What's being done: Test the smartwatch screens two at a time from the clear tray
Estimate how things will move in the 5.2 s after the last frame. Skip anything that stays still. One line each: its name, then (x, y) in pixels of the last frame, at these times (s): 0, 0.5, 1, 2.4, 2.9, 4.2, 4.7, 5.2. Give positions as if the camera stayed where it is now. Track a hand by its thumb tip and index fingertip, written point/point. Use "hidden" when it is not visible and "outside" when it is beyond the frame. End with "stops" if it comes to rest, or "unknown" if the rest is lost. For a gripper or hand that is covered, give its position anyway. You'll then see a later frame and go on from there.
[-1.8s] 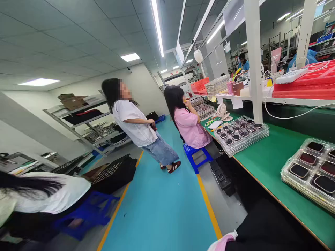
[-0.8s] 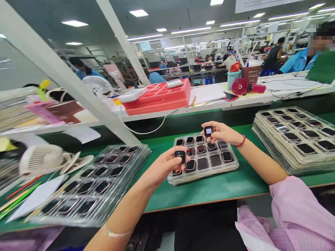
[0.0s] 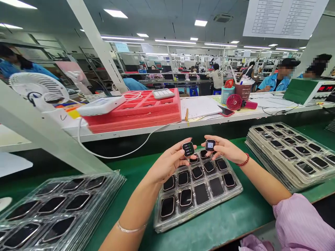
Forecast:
square smartwatch body: (188, 149) (191, 151) (191, 151) (191, 157) (190, 149) (201, 190) (201, 194) (201, 195)
square smartwatch body: (210, 145) (211, 147) (208, 146) (204, 157) (205, 148) (216, 184) (216, 187) (216, 187)
left hand: (188, 149)/(191, 139) (191, 151)/(195, 143) (192, 151)/(195, 143) (190, 157)/(193, 148) (194, 154)/(194, 144) (200, 193)/(206, 192) (195, 195)/(202, 186) (169, 191)/(169, 183)
right hand: (210, 148)/(203, 138) (214, 154)/(204, 141) (211, 149)/(202, 138) (207, 162)/(198, 153) (205, 154)/(201, 143) (215, 188)/(210, 187) (223, 182)/(218, 181) (229, 179)/(230, 177)

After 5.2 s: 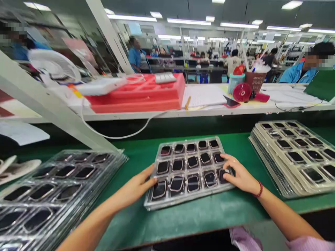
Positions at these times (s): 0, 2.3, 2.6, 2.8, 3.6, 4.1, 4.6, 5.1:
clear plastic tray of smartwatches: (192, 169) hidden (9, 214) (6, 217) (35, 188) stops
square smartwatch body: hidden (167, 151) (167, 151) (167, 151) (177, 149) (173, 135) (176, 135) (176, 136)
square smartwatch body: hidden (240, 155) (241, 154) (242, 156) (225, 156) (193, 129) (194, 133) (194, 134)
right hand: (224, 173)/(225, 171) (242, 154)/(240, 152) (243, 154)/(239, 151) (242, 154)/(240, 153) (221, 155)/(218, 148) (193, 131)/(186, 124) (193, 138)/(187, 128) (191, 137)/(188, 132)

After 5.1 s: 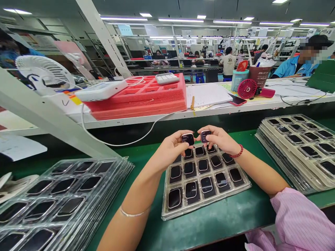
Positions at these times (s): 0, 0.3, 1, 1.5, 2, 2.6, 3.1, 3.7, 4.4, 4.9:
square smartwatch body: (206, 136) (204, 138) (204, 139) (205, 139) (205, 136) (204, 136) (207, 134) (203, 133) (199, 134) (199, 133)
left hand: (193, 143)/(193, 134) (193, 142)/(194, 137) (195, 142)/(194, 138) (195, 141)/(195, 138) (196, 144)/(195, 136) (196, 146)/(194, 131) (193, 140)/(192, 132) (190, 140)/(189, 127) (186, 134)/(189, 133) (186, 134)/(190, 133)
right hand: (203, 139)/(198, 134) (202, 141)/(197, 136) (201, 141)/(197, 137) (201, 140)/(197, 137) (206, 140)/(198, 131) (205, 146)/(196, 131) (203, 141)/(198, 132) (204, 141)/(195, 130) (196, 133)/(190, 132) (196, 133)/(190, 132)

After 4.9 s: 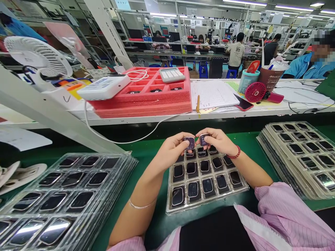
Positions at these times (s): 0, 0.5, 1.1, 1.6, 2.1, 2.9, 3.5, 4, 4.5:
left hand: (192, 140)/(196, 138) (194, 141)/(193, 134) (195, 142)/(193, 133) (194, 143)/(193, 134) (189, 147)/(194, 133) (194, 144)/(193, 133) (193, 143)/(193, 134) (193, 146)/(193, 134) (195, 143)/(194, 134)
right hand: (201, 139)/(196, 137) (202, 142)/(195, 131) (201, 143)/(194, 132) (202, 143)/(194, 132) (206, 143)/(196, 129) (206, 143)/(197, 133) (207, 143)/(197, 133) (208, 144)/(197, 132) (204, 143)/(197, 136)

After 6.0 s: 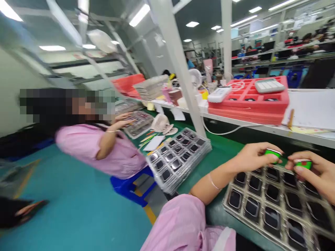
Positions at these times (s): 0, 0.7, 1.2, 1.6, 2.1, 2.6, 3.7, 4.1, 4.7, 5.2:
square smartwatch body: (273, 155) (268, 150) (267, 149) (268, 149) (267, 150) (267, 148) (273, 150) stops
square smartwatch body: (303, 165) (298, 157) (301, 157) (299, 157) (295, 156) (294, 155) (296, 155) stops
left hand: (281, 159)/(285, 154) (277, 159)/(277, 147) (273, 158)/(275, 147) (274, 159)/(275, 146) (273, 160)/(275, 146) (273, 160)/(275, 143) (278, 159)/(278, 141) (279, 157)/(279, 145) stops
right hand: (290, 166)/(287, 160) (293, 165)/(287, 145) (294, 162)/(287, 150) (293, 162)/(287, 148) (294, 165)/(285, 146) (293, 166)/(284, 144) (286, 162)/(286, 146) stops

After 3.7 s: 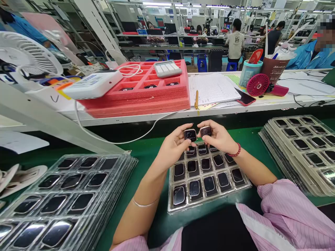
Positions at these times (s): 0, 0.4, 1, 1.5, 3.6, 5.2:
square smartwatch body: (190, 135) (190, 137) (190, 137) (190, 135) (203, 216) (187, 135)
left hand: (195, 141)/(193, 124) (195, 139)/(194, 127) (195, 141)/(194, 129) (195, 141)/(194, 129) outside/(217, 195) (194, 132)/(194, 128)
right hand: (201, 140)/(198, 126) (202, 139)/(198, 128) (204, 140)/(199, 128) (205, 139)/(199, 128) (214, 127)/(200, 125) (204, 136)/(199, 130)

